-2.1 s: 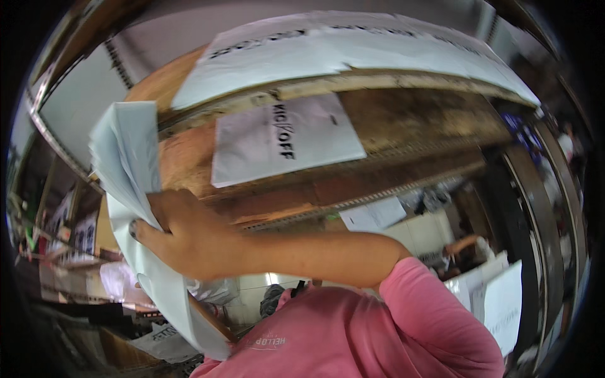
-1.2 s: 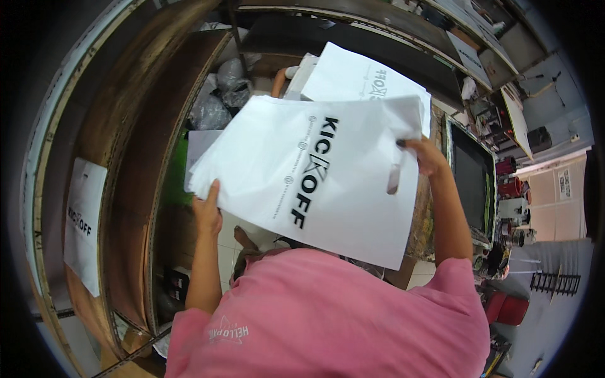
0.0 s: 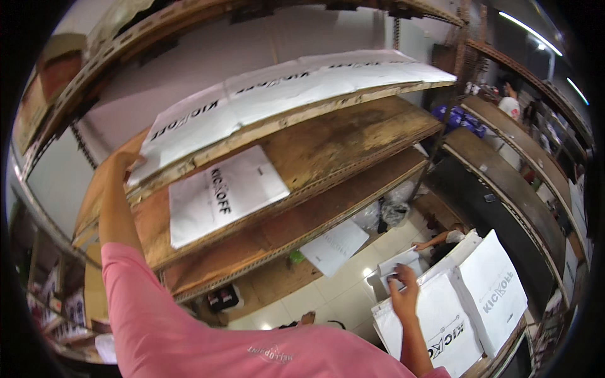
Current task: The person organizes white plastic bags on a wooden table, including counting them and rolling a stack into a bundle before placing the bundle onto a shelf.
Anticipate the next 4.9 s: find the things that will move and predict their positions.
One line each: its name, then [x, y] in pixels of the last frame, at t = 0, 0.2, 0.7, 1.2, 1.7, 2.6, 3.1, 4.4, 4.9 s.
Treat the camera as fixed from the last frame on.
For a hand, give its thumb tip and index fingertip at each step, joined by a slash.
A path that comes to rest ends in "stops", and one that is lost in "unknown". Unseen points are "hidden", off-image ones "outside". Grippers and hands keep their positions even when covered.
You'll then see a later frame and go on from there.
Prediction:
stack of white KICKOFF plastic bags: [184, 130] [184, 129] [177, 127] [170, 197] [257, 266] [438, 329] [415, 336] [434, 341] [418, 341]
left hand: [143, 161]/[131, 167] [140, 166]/[133, 169] [135, 157]/[138, 160] [139, 245]/[129, 230] [177, 297]/[203, 268] [403, 296]/[410, 285] [396, 301]/[397, 289] [423, 317]/[421, 315] [381, 306]/[380, 302]
right hand: [390, 280]/[397, 268] [363, 280]/[369, 270] [348, 285]/[349, 277] [199, 220]/[196, 217] [312, 233]/[309, 214] [489, 362]/[490, 354] [440, 373]/[450, 375] outside/[395, 365] outside

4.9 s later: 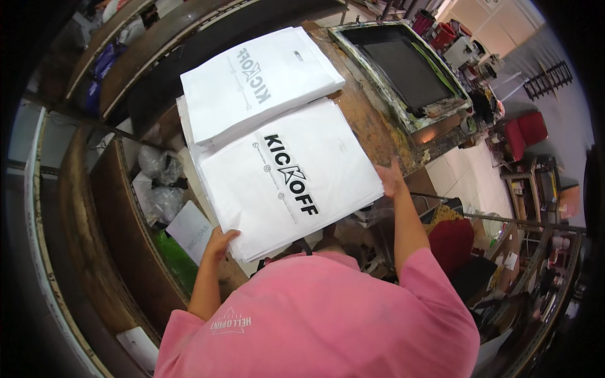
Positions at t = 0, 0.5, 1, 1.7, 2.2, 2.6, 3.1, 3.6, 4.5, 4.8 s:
stack of white KICKOFF plastic bags: [291, 180] [301, 171] [307, 172] [296, 177] [275, 188] [253, 200] [254, 141] [299, 149] [283, 162] [284, 163]
left hand: [236, 228]/[235, 224] [245, 208]/[241, 202] [260, 204]/[256, 199] [269, 192]/[265, 183] [261, 191]/[256, 186] [228, 191]/[252, 190] [276, 182]/[256, 162] [318, 199]/[262, 158] [295, 200]/[248, 149] [279, 196]/[264, 147]
right hand: [390, 153]/[359, 163] [365, 149]/[364, 145] [371, 149]/[371, 149] [335, 170]/[340, 151] [279, 191]/[302, 163] [246, 191]/[268, 179] [279, 166]/[283, 138] [300, 130]/[289, 101] [234, 178]/[231, 93] [236, 180]/[228, 111]

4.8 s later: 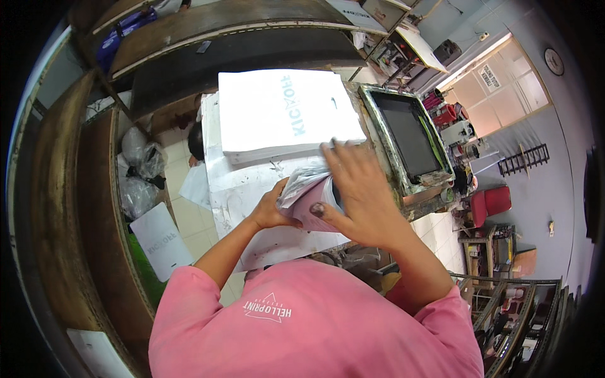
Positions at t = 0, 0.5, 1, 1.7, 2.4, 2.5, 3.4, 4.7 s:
stack of white KICKOFF plastic bags: [310, 198] [322, 206] [321, 198] [320, 199] [314, 195] [315, 197] [309, 193] [331, 193]
left hand: [300, 227]/[293, 179] [319, 230]/[293, 191] [323, 233]/[303, 181] [315, 231]/[299, 180] [318, 225]/[300, 175] [318, 226]/[303, 176] [308, 227]/[300, 183] [318, 227]/[302, 182]
right hand: [318, 210]/[331, 147] [337, 198]/[352, 150] [327, 200]/[337, 144] [332, 192]/[335, 129] [334, 204]/[337, 136] [329, 211]/[318, 150] [332, 195]/[329, 143] [380, 155]/[399, 117]

